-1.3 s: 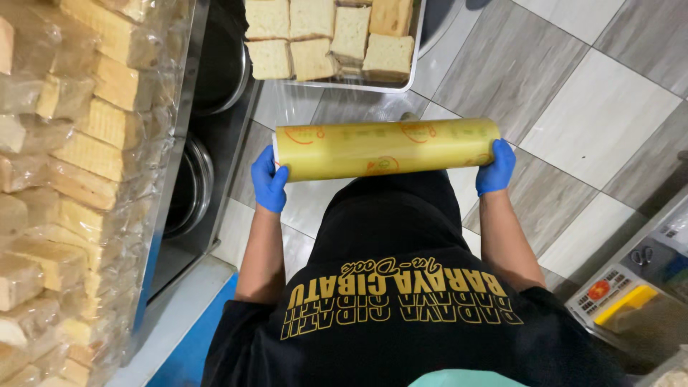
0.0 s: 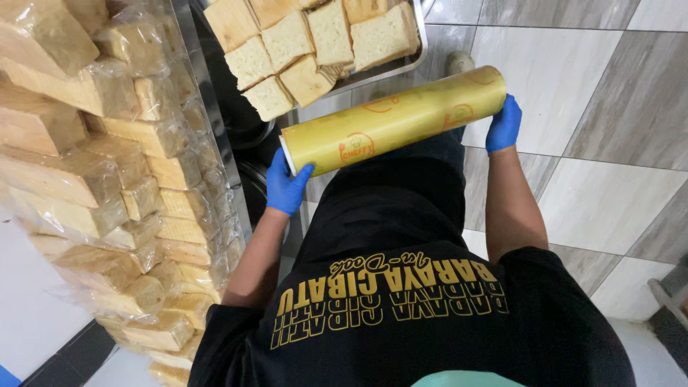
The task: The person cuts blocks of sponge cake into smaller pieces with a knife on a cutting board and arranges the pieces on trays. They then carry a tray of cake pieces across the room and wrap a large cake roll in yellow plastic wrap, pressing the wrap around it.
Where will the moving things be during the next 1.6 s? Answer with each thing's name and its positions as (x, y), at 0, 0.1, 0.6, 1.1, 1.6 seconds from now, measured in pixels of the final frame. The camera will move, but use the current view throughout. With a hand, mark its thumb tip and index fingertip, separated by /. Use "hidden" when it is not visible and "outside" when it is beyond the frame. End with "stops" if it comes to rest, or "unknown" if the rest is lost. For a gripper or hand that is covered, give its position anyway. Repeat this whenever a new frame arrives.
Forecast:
left hand: (311, 165)/(296, 145) (305, 155)/(294, 139) (318, 172)/(305, 155) (312, 139)/(304, 138) (320, 111)/(303, 128)
right hand: (512, 94)/(496, 92) (509, 94)/(492, 95) (493, 89)/(483, 101) (471, 75)/(462, 89) (458, 46)/(458, 68)

